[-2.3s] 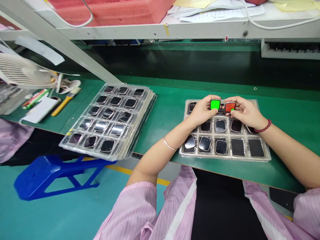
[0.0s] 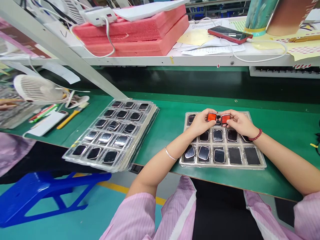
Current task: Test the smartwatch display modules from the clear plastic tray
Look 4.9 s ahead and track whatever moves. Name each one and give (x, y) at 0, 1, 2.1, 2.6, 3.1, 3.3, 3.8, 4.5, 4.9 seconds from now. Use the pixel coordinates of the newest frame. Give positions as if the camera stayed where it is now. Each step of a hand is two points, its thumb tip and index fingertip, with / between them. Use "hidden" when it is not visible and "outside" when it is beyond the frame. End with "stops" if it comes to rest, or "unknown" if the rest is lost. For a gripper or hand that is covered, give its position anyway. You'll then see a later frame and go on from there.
left hand: (215, 122)/(216, 114) (216, 113)/(217, 116) (214, 123)/(217, 112) (217, 120)/(220, 114) (216, 122)/(220, 113) (215, 119)/(219, 113) (216, 120)/(218, 112) (214, 122)/(217, 112) (217, 123)/(216, 107)
right hand: (225, 124)/(220, 116) (222, 122)/(222, 121) (224, 125)/(221, 115) (224, 124)/(222, 119) (226, 125)/(222, 119) (228, 126)/(221, 118) (227, 126)/(220, 118) (225, 125)/(220, 116) (224, 124)/(222, 109)

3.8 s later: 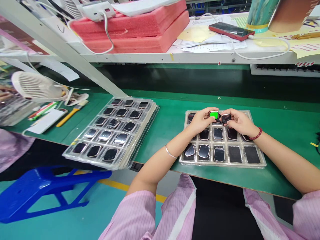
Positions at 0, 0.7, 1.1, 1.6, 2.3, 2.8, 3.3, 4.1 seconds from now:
square smartwatch module with black screen: (214, 115) (212, 115) (213, 112) (208, 106) (213, 115) stops
square smartwatch module with black screen: (226, 119) (225, 118) (227, 114) (236, 105) (230, 115) stops
left hand: (216, 119)/(219, 111) (214, 121)/(217, 110) (218, 121)/(216, 106) (202, 100)/(216, 109) (217, 120)/(218, 110) stops
right hand: (227, 125)/(221, 116) (226, 124)/(220, 115) (224, 123)/(222, 107) (243, 97)/(227, 109) (225, 121)/(225, 112) (226, 122)/(224, 114) stops

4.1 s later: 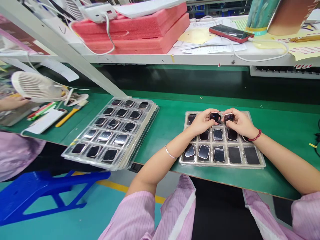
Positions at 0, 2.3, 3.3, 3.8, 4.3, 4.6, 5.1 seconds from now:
square smartwatch module with black screen: (214, 117) (160, 165) (202, 132) (158, 178) (198, 126) (208, 114) (207, 116)
square smartwatch module with black screen: (229, 118) hidden (223, 126) (285, 150) (236, 123) (223, 116) (221, 118)
left hand: (216, 122)/(219, 113) (137, 205)/(186, 141) (206, 138)/(207, 125) (161, 189)/(187, 136) unknown

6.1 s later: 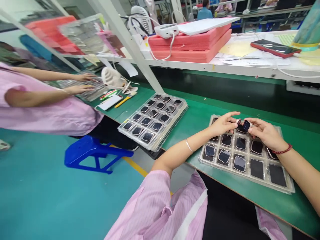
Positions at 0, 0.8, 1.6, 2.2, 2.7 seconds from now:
square smartwatch module with black screen: (238, 124) (239, 124) (233, 123) (235, 128) (261, 167)
square smartwatch module with black screen: (246, 126) (243, 126) (247, 129) (275, 154) (274, 169)
left hand: (240, 126)/(240, 113) (240, 126)/(238, 117) (235, 127)/(238, 118) (240, 129)/(238, 128) (246, 152)/(248, 146)
right hand: (246, 129)/(243, 121) (244, 131)/(241, 122) (245, 132)/(240, 123) (272, 153)/(272, 154) (278, 162)/(281, 146)

